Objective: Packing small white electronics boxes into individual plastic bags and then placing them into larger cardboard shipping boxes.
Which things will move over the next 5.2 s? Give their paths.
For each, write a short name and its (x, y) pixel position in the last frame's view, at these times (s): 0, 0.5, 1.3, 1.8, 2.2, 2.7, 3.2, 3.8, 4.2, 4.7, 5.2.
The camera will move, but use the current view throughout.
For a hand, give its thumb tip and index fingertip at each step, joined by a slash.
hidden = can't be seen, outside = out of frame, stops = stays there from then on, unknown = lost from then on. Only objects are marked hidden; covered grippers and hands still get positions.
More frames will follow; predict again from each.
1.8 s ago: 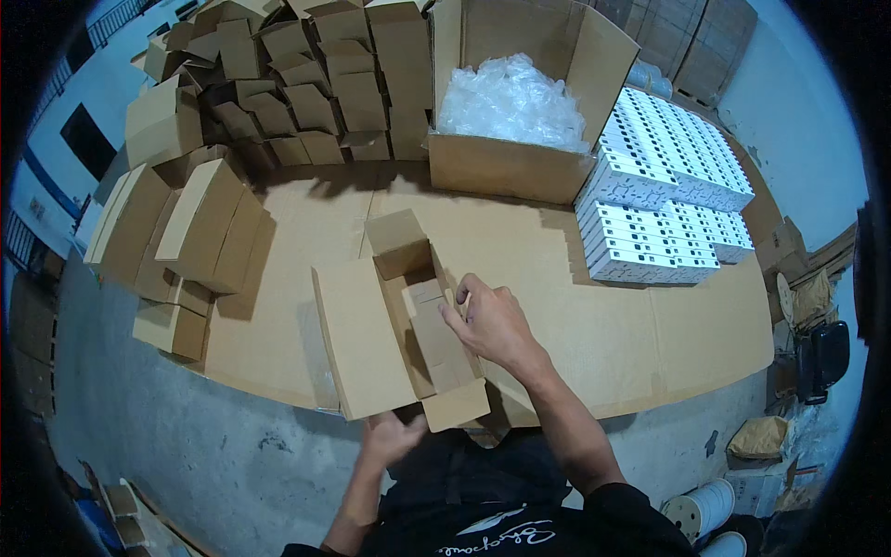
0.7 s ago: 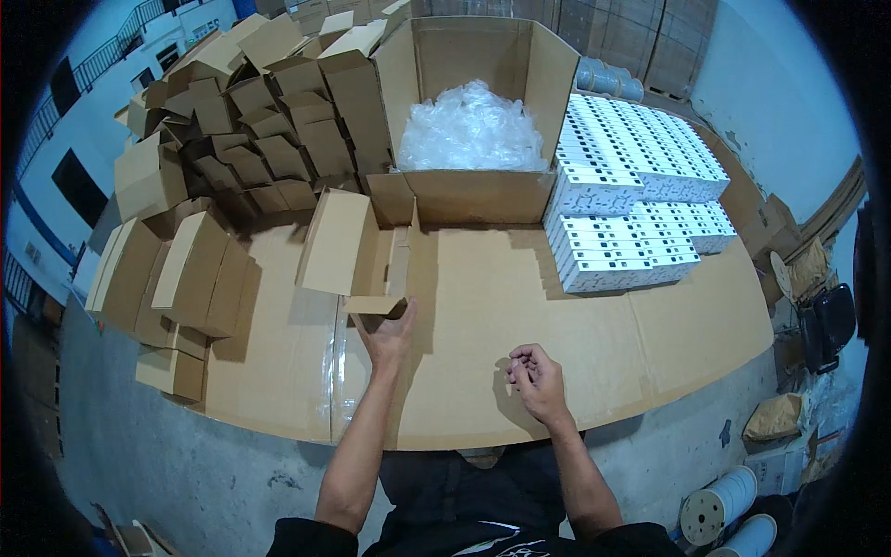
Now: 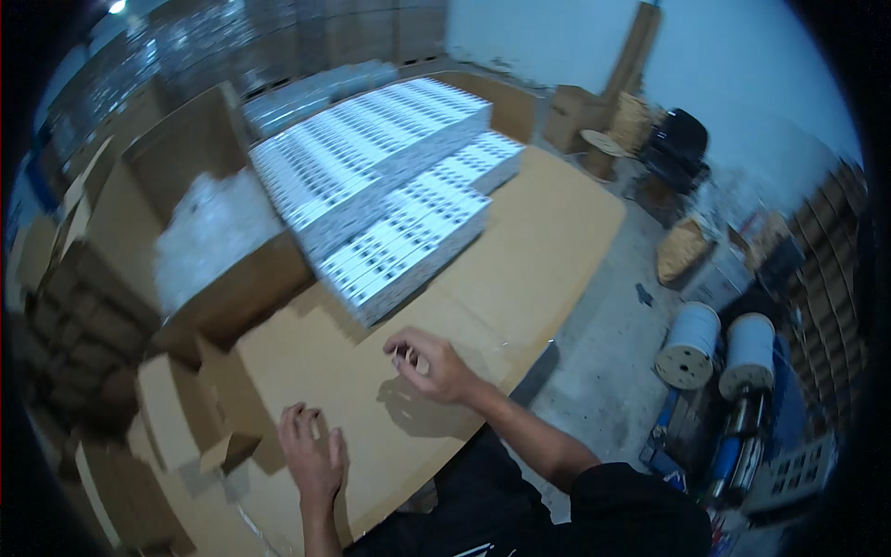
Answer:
small white electronics box: hidden (525, 159) (522, 177) (452, 298) (287, 367) (290, 355) stops
clear plastic bag: hidden hidden hidden hidden hidden hidden hidden hidden (189, 210) (147, 155) (329, 423)
left hand: (336, 436)/(317, 416) (315, 420)/(297, 405) (313, 424)/(296, 409) (316, 410)/(308, 393) (283, 377)/(279, 367) (292, 373)/(273, 358) (280, 380)/(249, 363) (181, 191)/(175, 191) (181, 205)/(177, 211) (138, 168)/(133, 176) (313, 433)/(299, 424)
right hand: (400, 359)/(394, 349) (523, 172)/(521, 153) (535, 180)/(530, 168) (476, 309)/(462, 288) (323, 375)/(308, 363) (325, 350)/(324, 334) (347, 354)/(335, 325) (354, 372)/(341, 347) (355, 372)/(344, 348) (347, 363)/(339, 341) (333, 413)/(325, 397)

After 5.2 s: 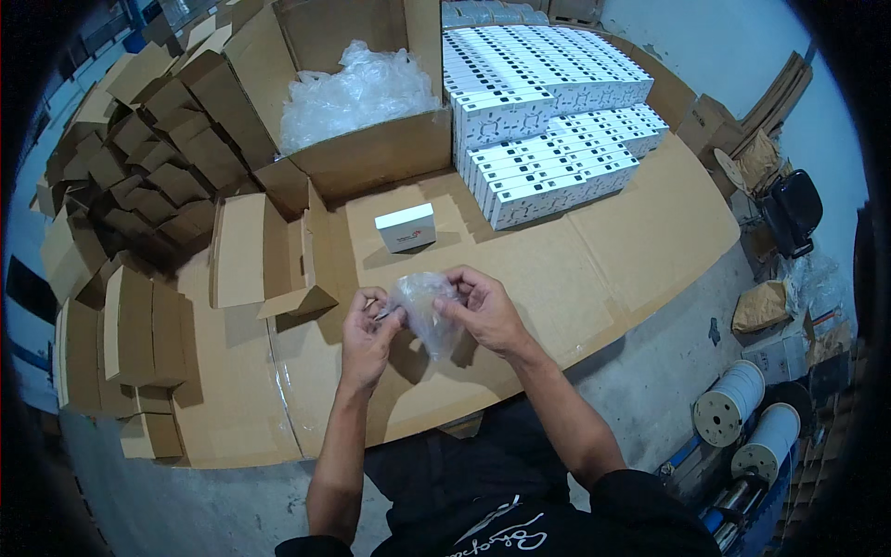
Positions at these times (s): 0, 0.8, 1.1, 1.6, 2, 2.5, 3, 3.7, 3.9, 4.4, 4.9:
small white electronics box: (406, 228) (406, 228) (406, 228) (406, 228) (406, 228) (406, 228) (406, 228) (411, 230) (417, 229) (423, 227) (431, 259)
clear plastic bag: (426, 309) (413, 324) (408, 326) (409, 329) (408, 317) (430, 327) (420, 328) (420, 305) (422, 305) (417, 307) (425, 312)
left hand: (403, 314)/(393, 300) (359, 313)/(366, 316) (357, 320)/(362, 319) (350, 321)/(359, 321) (351, 319)/(360, 318) (439, 346)/(427, 327) (437, 342)/(419, 323) (428, 335)/(412, 318) (428, 335)/(413, 318) (428, 334)/(410, 315) (428, 335)/(408, 309)
right hand: (436, 300)/(433, 282) (445, 295)/(441, 300) (442, 293)/(445, 287) (431, 319)/(423, 323) (430, 305)/(426, 298) (428, 304)/(433, 292) (432, 332)/(399, 308) (437, 232)/(429, 202) (440, 228)/(434, 206) (461, 232)/(465, 223) (465, 241)/(468, 232)

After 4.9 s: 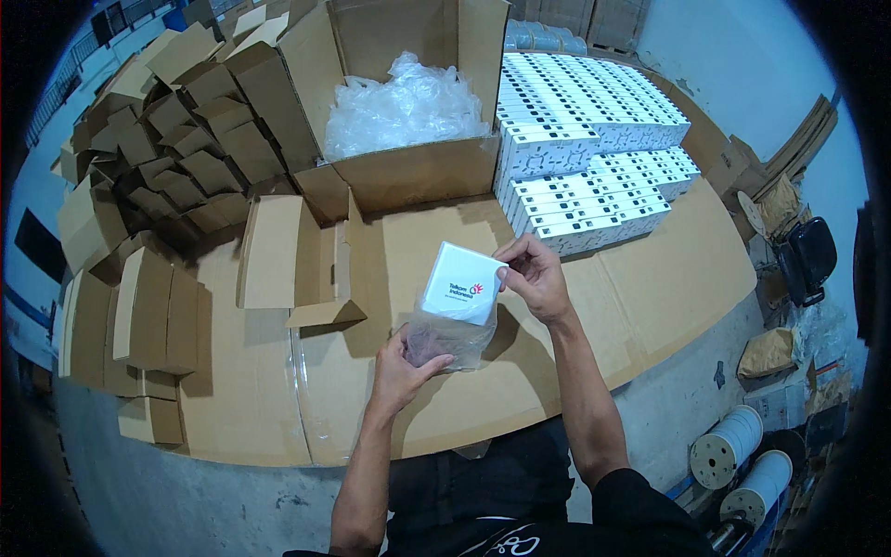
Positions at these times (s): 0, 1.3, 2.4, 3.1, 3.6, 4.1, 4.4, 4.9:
small white electronics box: (464, 284) (456, 333) (458, 335) (461, 334) (461, 336) (457, 335) (458, 292) (341, 183)
clear plastic bag: (450, 334) (454, 327) (450, 332) (452, 333) (457, 336) (453, 335) (452, 289) (335, 181)
left hand: (451, 358)/(433, 330) (423, 312)/(431, 306) (436, 320)/(431, 324) (436, 320)/(412, 295) (453, 342)/(452, 321) (455, 339)/(451, 320) (440, 344)/(420, 312) (441, 347)/(435, 324)
right hand: (499, 271)/(503, 262) (476, 298)/(464, 292) (473, 325)/(487, 331) (480, 339)/(473, 323) (481, 340)/(479, 320) (483, 338)/(480, 319) (491, 299)/(488, 283) (374, 186)/(368, 173)

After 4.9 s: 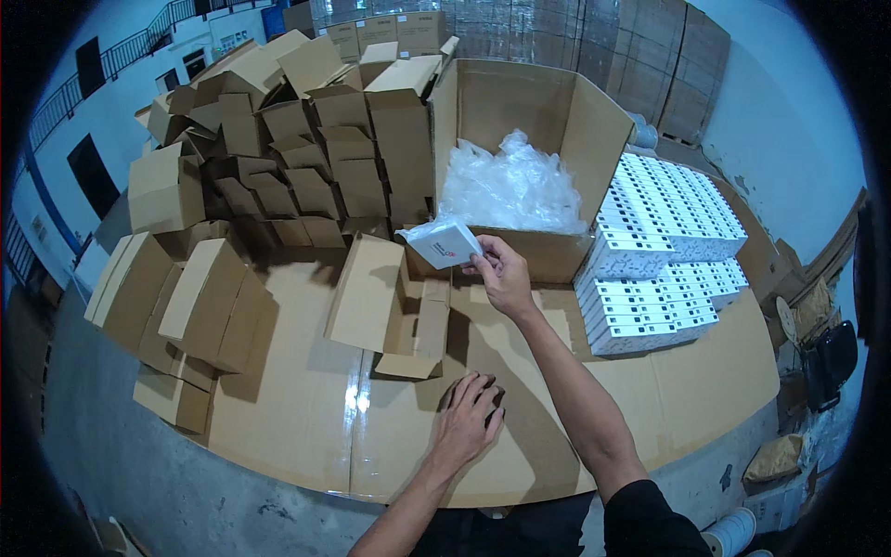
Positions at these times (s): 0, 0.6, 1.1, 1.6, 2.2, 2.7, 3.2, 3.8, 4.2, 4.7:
small white electronics box: (444, 244) (437, 243) (437, 260) (435, 265) (443, 263) stops
clear plastic bag: (440, 241) (432, 241) (432, 258) (431, 262) (441, 259) stops
small white electronics box: hidden hidden hidden hidden hidden (706, 317) (692, 332) (636, 381) (527, 370) (523, 336)
left hand: (498, 412)/(498, 391) (498, 409)/(497, 391) (497, 410)/(496, 391) (496, 411)/(494, 392) (484, 405)/(486, 389) (477, 397)/(477, 385) (472, 398)/(474, 387) (482, 401)/(481, 382) (496, 375)/(504, 362) (504, 351)/(493, 331)
right hand: (474, 255)/(470, 241) (466, 245)/(460, 233) (463, 259)/(456, 248) (452, 268)/(450, 256) (629, 299)/(637, 268) (698, 332)/(706, 305) (698, 337)/(703, 321) (642, 391)/(645, 374) (541, 386)/(539, 371) (539, 355)/(549, 345)

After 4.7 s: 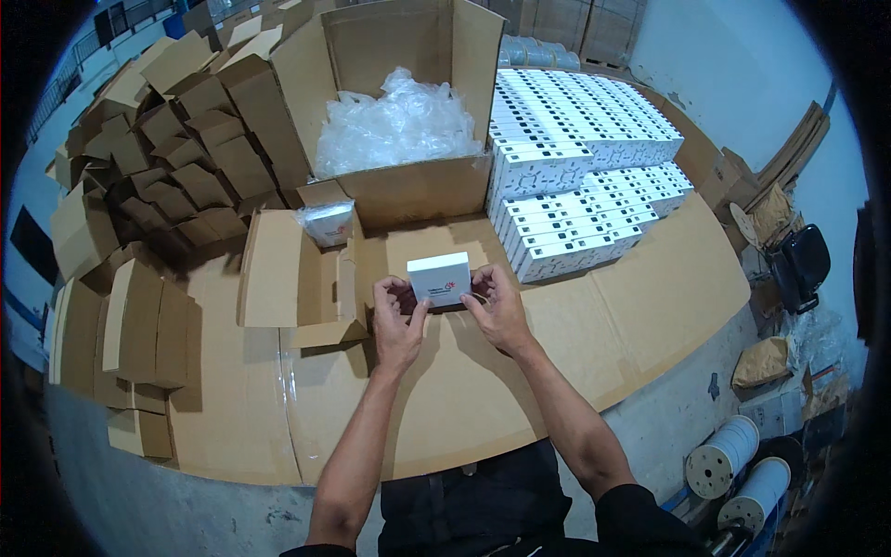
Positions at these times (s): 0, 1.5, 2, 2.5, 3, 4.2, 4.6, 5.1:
clear plastic bag: hidden hidden (400, 88) (414, 50) (461, 363) (447, 373) (444, 380) (463, 361)
left hand: (425, 300)/(408, 281) (406, 74)/(396, 65) (394, 78)/(388, 80) (380, 40)/(371, 45) (435, 347)/(425, 349) (408, 352)/(403, 349) (417, 355)/(410, 348) (438, 365)/(433, 360)
right hand: (466, 297)/(473, 284) (481, 336)/(484, 301) (478, 333)/(483, 306) (478, 326)/(484, 296) (491, 344)/(480, 341) (469, 366)/(471, 358) (461, 379)/(459, 367) (480, 361)/(483, 358)

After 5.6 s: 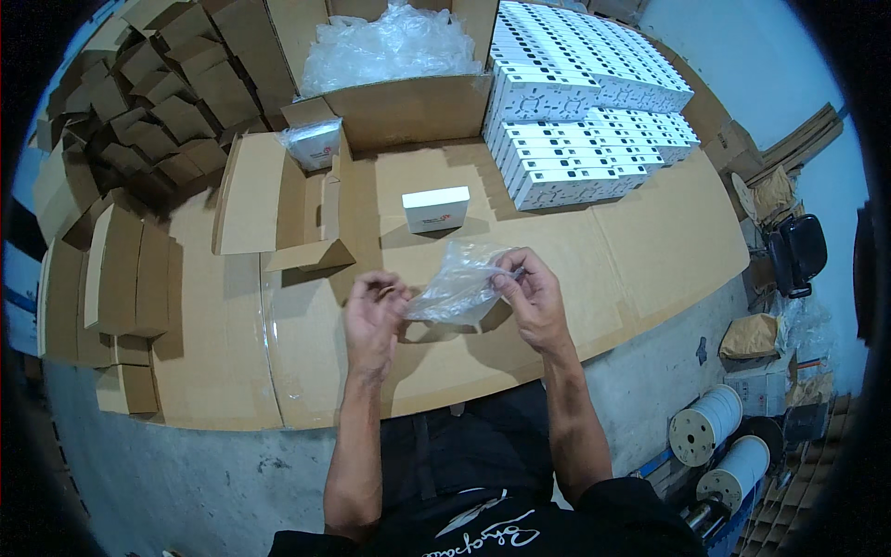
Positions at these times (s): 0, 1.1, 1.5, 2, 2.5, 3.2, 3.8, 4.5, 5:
small white electronics box: (436, 210) (436, 210) (436, 210) (436, 210) (436, 210) (466, 182) (454, 215) (441, 253) (431, 251)
clear plastic bag: (457, 288) (440, 296) (447, 302) (443, 312) (441, 291) (427, 282) stops
left hand: (404, 301)/(391, 293) (439, 311)/(415, 303) (439, 327)/(418, 291) (455, 352)/(442, 300) (452, 338)/(437, 294) (441, 318)/(420, 282) (444, 319)/(422, 281) (435, 302)/(413, 265) (415, 257)/(415, 249)
right hand: (498, 274)/(501, 270) (447, 312)/(432, 279) (457, 283)/(429, 267) (445, 287)/(423, 275) (467, 238)/(457, 203) (489, 200)/(497, 187) (487, 222)/(497, 209) (465, 238)/(469, 227) (464, 254)/(457, 243)

